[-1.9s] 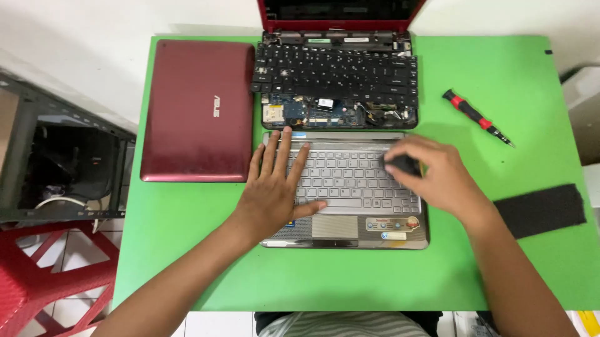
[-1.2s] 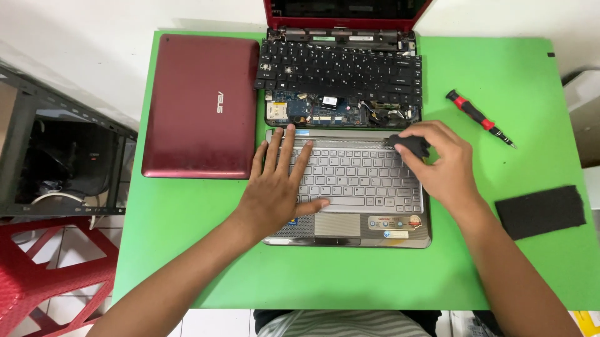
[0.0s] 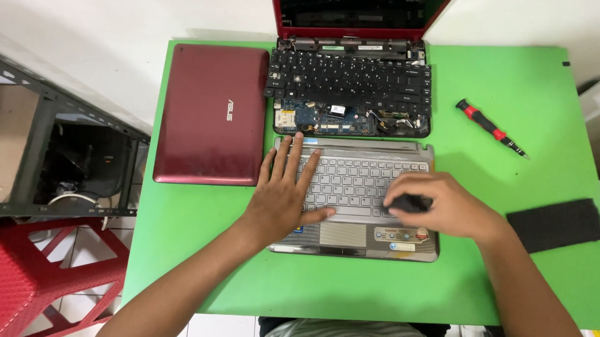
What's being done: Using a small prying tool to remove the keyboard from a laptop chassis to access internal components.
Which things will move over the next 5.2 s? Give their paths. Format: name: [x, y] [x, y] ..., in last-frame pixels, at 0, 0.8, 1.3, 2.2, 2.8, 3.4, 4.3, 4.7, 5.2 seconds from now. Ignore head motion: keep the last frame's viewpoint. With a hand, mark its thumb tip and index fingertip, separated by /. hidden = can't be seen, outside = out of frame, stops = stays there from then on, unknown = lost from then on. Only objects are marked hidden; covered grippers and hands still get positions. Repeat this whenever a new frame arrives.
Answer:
small black foam sponge: [409, 203] [408, 162] [398, 187] [395, 202] [379, 204] [379, 201] [373, 208] [379, 171] [382, 167]
left hand: [337, 213]/[319, 150] [336, 214]/[320, 151] [336, 217]/[318, 151] [336, 217]/[319, 152] [335, 218]/[319, 152] [335, 217]/[319, 153] [332, 216]/[318, 173] [331, 213]/[315, 184] [330, 211]/[316, 195]
right hand: [391, 214]/[385, 208] [392, 163]/[390, 149] [379, 197]/[375, 180] [380, 215]/[371, 201] [374, 211]/[359, 191] [372, 209]/[358, 189] [368, 218]/[349, 202] [366, 176]/[359, 168] [367, 170]/[363, 165]

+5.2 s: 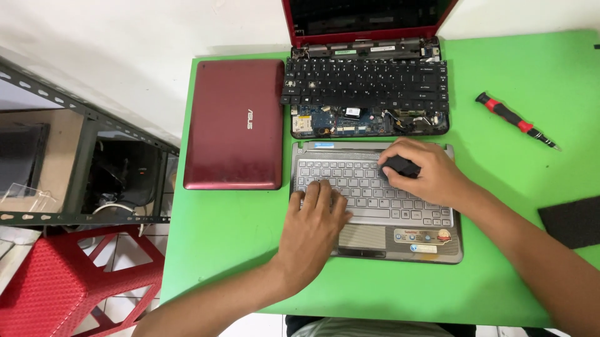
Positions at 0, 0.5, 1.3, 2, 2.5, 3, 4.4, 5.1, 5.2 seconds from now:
small black foam sponge: [400, 167] [391, 186] [392, 194] [390, 191] [389, 184] [384, 178] [391, 188] stops
left hand: [349, 212]/[334, 196] [350, 217]/[330, 186] [351, 215]/[351, 190] [352, 213]/[360, 194] [352, 213]/[359, 193] [351, 215]/[355, 187] [331, 193]/[319, 151] [340, 199]/[337, 172] [343, 200]/[337, 172]
right hand: [385, 170]/[381, 165] [377, 180]/[373, 173] [370, 194]/[388, 195] [379, 183]/[360, 169] [383, 181]/[363, 166] [379, 182]/[364, 175] stops

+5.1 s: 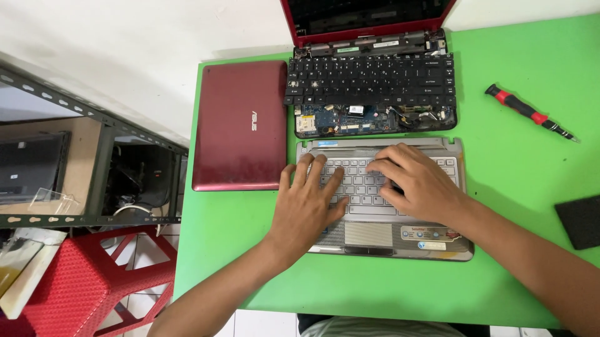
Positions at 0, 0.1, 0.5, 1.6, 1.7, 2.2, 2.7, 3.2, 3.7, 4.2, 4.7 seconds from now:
small black foam sponge: [397, 185] [398, 184] [398, 184] [404, 186] [405, 186] [403, 186] [413, 179] [412, 178] [427, 172] stops
left hand: [345, 197]/[340, 171] [348, 198]/[340, 170] [357, 209]/[352, 173] [352, 207]/[341, 170] stops
right hand: [385, 179]/[371, 171] [386, 178]/[371, 170] [387, 177]/[366, 163] [394, 174]/[370, 164] [393, 173]/[370, 161] [393, 172]/[370, 163] [407, 160]/[387, 166] [404, 160]/[389, 168] [420, 156]/[398, 156] [418, 156]/[397, 154] [420, 153]/[404, 155]

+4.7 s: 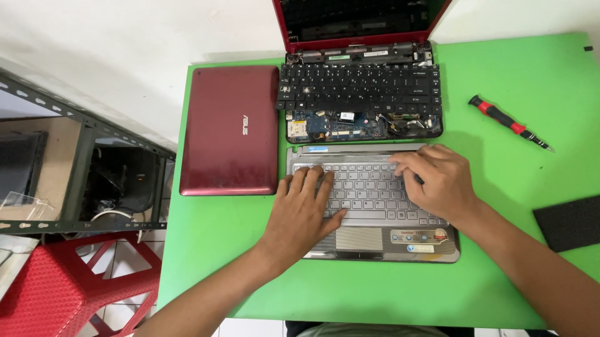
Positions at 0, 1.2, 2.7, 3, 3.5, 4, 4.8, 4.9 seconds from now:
small black foam sponge: [418, 178] [427, 174] [424, 185] [424, 184] [420, 190] [414, 193] [405, 196] [403, 197]
right hand: [408, 159]/[393, 161] [419, 156]/[403, 162] [412, 166]/[400, 177] [412, 165]/[401, 178] [405, 170]/[391, 184] [402, 173]/[380, 185] [394, 177]/[368, 184] [388, 180]/[364, 185]

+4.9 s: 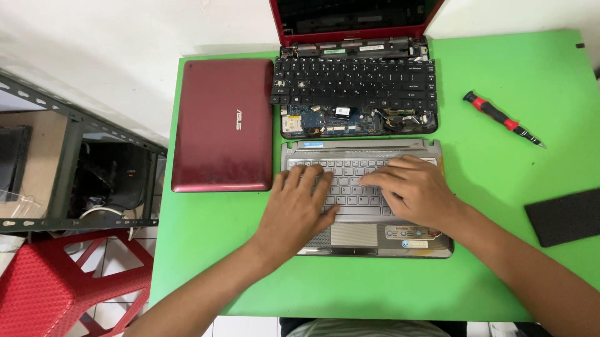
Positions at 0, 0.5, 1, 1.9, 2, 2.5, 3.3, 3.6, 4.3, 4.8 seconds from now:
small black foam sponge: [397, 194] [385, 177] [389, 179] [391, 186] stops
left hand: [336, 207]/[330, 175] [351, 224]/[342, 186] [356, 225]/[342, 183] [350, 221]/[340, 182] [344, 220]/[340, 181] [343, 218]/[345, 180] [350, 218]/[338, 183] [342, 207]/[322, 172] [343, 217]/[325, 180] [338, 209]/[325, 181]

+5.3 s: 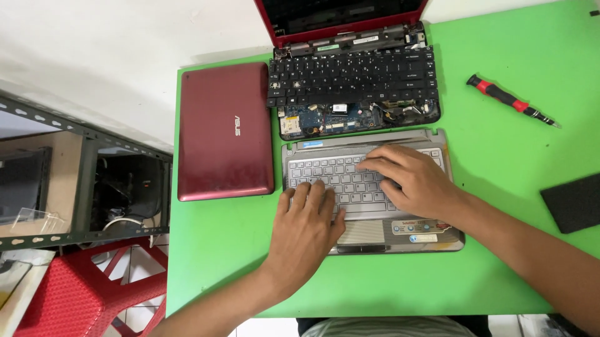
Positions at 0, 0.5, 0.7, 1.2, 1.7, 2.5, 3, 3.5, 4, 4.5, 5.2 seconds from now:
small black foam sponge: [395, 183] [395, 183] [395, 183] [396, 183] [395, 184] [394, 183] [394, 181] [388, 186] [391, 189] [388, 190] [384, 188]
left hand: [343, 208]/[330, 192] [344, 209]/[338, 189] [349, 211]/[340, 191] [349, 212]/[337, 189] [356, 218]/[348, 191] [347, 208]/[342, 183] [322, 210]/[321, 190] [347, 216]/[344, 188] [344, 213]/[342, 187] [361, 243]/[343, 185] [362, 243]/[343, 181]
right hand: [386, 175]/[358, 168] [386, 176]/[358, 167] [386, 175]/[359, 168] [386, 176]/[360, 167] [384, 176]/[359, 167] [385, 172]/[364, 168] [384, 174]/[364, 168] [371, 184]/[362, 173] [371, 186]/[368, 188] [371, 186]/[369, 188] [368, 191]/[366, 191]

